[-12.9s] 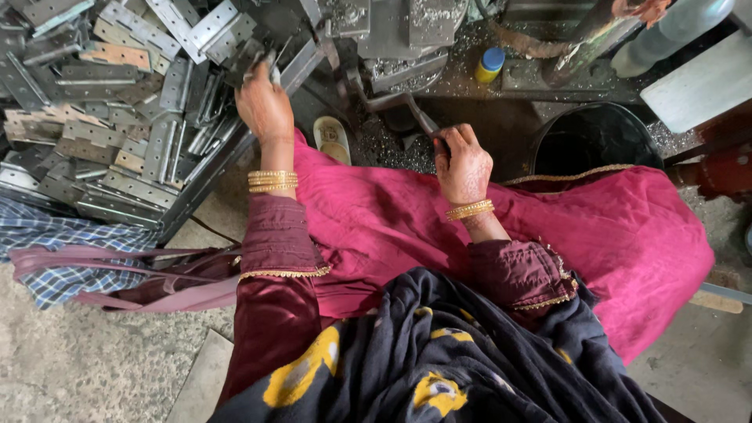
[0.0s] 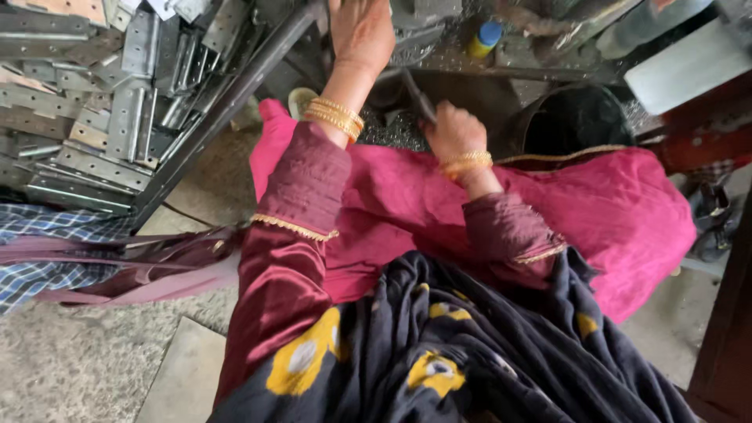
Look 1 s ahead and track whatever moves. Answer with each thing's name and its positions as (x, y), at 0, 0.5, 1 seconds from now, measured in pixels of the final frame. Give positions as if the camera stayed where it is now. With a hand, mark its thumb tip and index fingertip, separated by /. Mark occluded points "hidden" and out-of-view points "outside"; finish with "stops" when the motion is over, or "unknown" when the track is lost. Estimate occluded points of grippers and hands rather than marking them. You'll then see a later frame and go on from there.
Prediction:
right hand: (424, 124)/(443, 121) (424, 100)/(443, 92) (429, 115)/(435, 112)

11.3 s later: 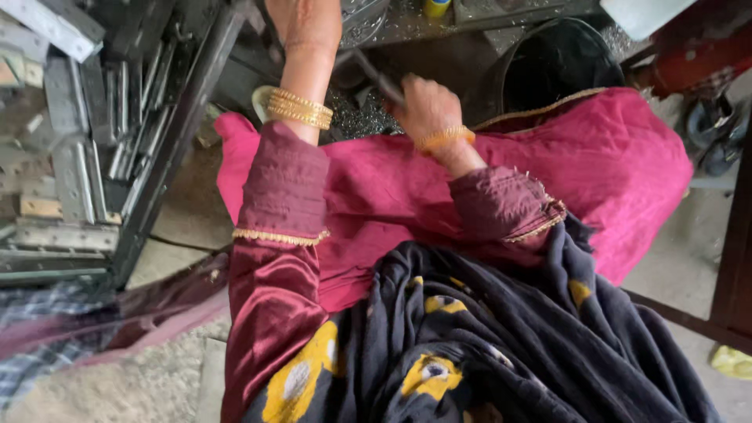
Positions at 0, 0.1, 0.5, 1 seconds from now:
bent metal lever handle: (361, 60) (370, 71) (379, 76) (374, 87)
right hand: (395, 115)/(410, 107) (400, 121)/(407, 111) (405, 124)/(419, 122) (410, 140)/(421, 131)

